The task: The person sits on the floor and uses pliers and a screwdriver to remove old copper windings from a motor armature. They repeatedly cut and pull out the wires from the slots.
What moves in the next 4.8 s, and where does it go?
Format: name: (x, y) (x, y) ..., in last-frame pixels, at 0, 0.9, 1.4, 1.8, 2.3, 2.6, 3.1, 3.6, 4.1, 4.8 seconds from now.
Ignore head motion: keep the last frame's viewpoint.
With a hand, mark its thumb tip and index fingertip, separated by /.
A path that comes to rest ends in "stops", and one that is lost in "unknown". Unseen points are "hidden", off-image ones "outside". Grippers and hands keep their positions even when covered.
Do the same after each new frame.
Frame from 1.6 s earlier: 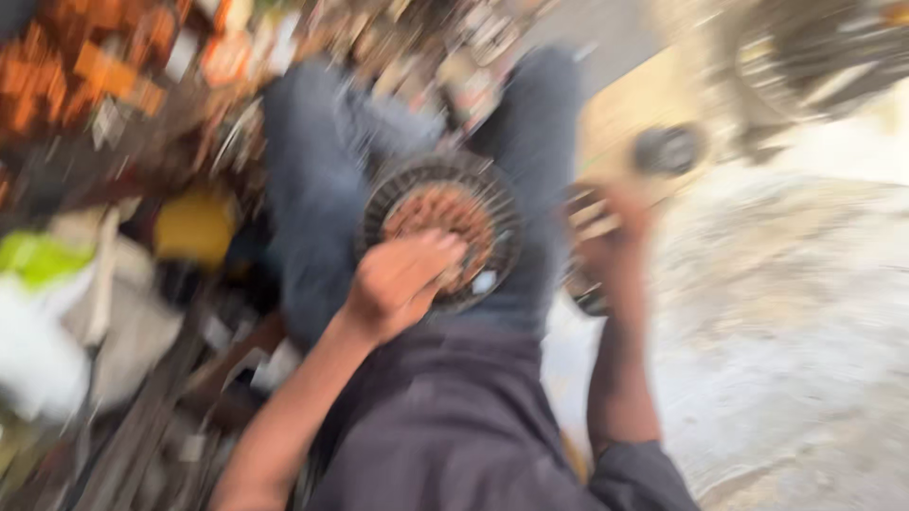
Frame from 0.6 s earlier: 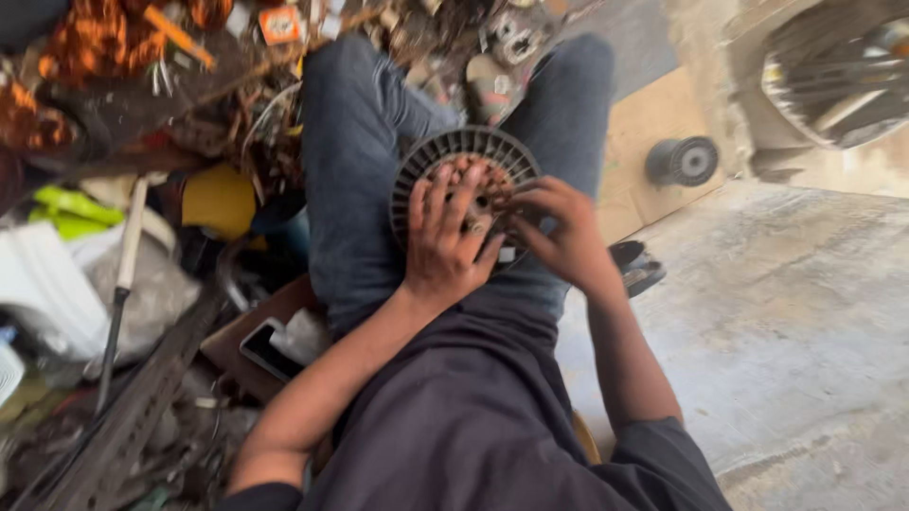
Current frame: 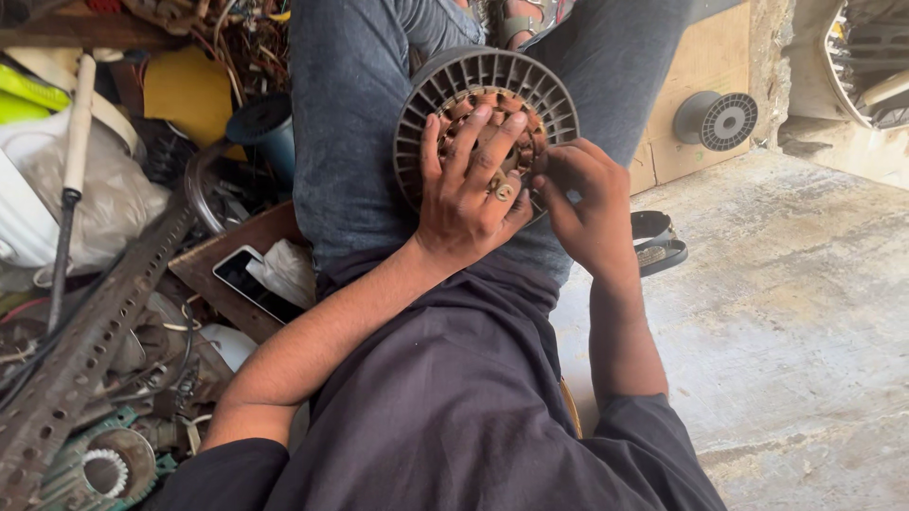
copper-wound motor armature with shaft: (487, 149) (486, 142) (485, 128) (486, 129) (474, 150) (464, 158) (470, 144) (468, 141) (460, 152) (457, 153)
orange-handled scissors: outside outside outside outside outside outside outside (586, 117) (585, 136) (545, 212)
left hand: (524, 183)/(504, 188) (521, 175)/(502, 184) (514, 171)/(494, 178) (512, 173)/(495, 184) (503, 192)/(517, 169) (487, 196)/(508, 172) (482, 186)/(513, 162) (493, 178)/(512, 166) (494, 196)/(509, 182) (488, 200)/(495, 194)
right hand: (540, 175)/(541, 159) (536, 170)/(533, 158) (531, 151)/(527, 133) (544, 156)/(541, 132) outside outside outside (604, 97)/(611, 91) (598, 123)/(621, 125) (548, 231)/(545, 190)

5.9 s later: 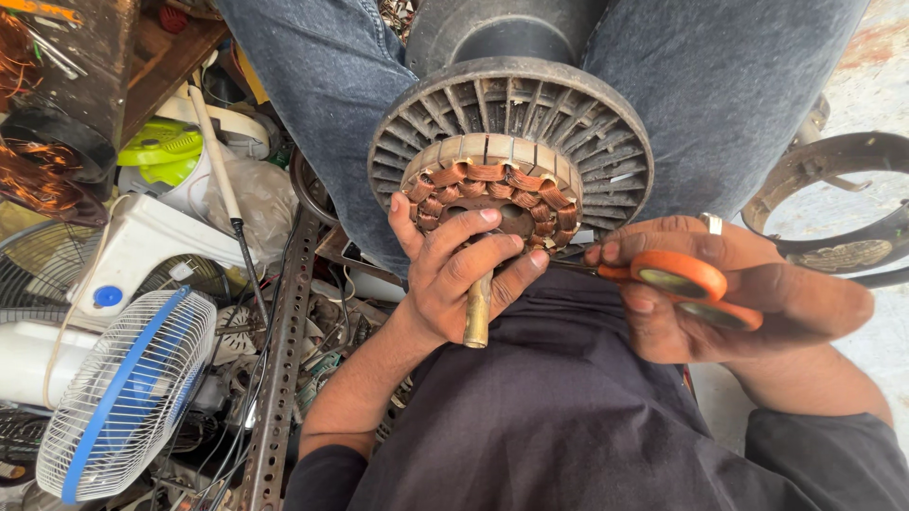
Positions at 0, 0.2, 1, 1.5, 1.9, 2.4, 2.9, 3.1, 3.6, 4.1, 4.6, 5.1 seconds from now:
copper-wound motor armature with shaft: (490, 202) (491, 197) (492, 214) (517, 205) (488, 269) (500, 274) (504, 259) (504, 255) (493, 241) (491, 235) (491, 239) (490, 245)
orange-handled scissors: (653, 278) (647, 269) (734, 184) (776, 213) (681, 251) (623, 262) (643, 222) (639, 224) (636, 273) (621, 268) (615, 272) (609, 243)
left hand: (540, 259)/(551, 262) (541, 259)/(548, 268) (535, 282)/(550, 282) (526, 291)/(527, 295) (512, 331)/(502, 345) (516, 250)/(502, 230) (519, 247)/(503, 228) (524, 250)/(509, 222) (519, 237)/(506, 219) (524, 238)/(511, 219) (524, 242)/(516, 231) (518, 248)/(510, 236)
right hand: (631, 278)/(623, 252) (622, 281)/(624, 245) (742, 204)/(738, 174) (797, 228)/(811, 200) (728, 256)/(811, 236) (649, 255)/(650, 258) (663, 251)/(672, 195) (664, 247)/(668, 196) (686, 342)/(645, 290) (673, 337)/(636, 288) (624, 316)/(618, 264) (646, 259)/(629, 212)

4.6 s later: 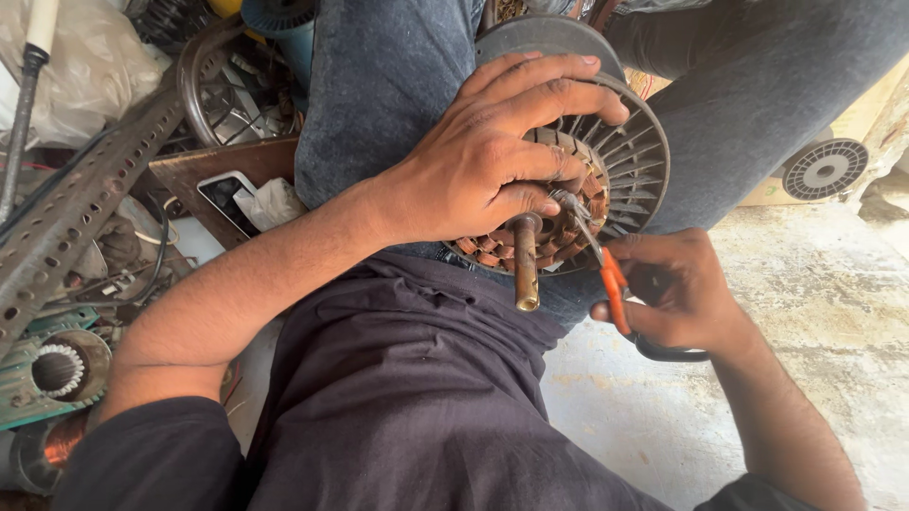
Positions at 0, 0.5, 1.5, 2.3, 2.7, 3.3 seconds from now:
orange-handled scissors: (606, 270) (604, 247) (613, 249) (610, 244) (603, 259) (615, 276)
right hand: (591, 310)/(596, 269) (610, 273)/(627, 229) (613, 276)/(626, 240) (602, 266)/(618, 240) (588, 299)/(594, 265) (602, 312)/(617, 281)

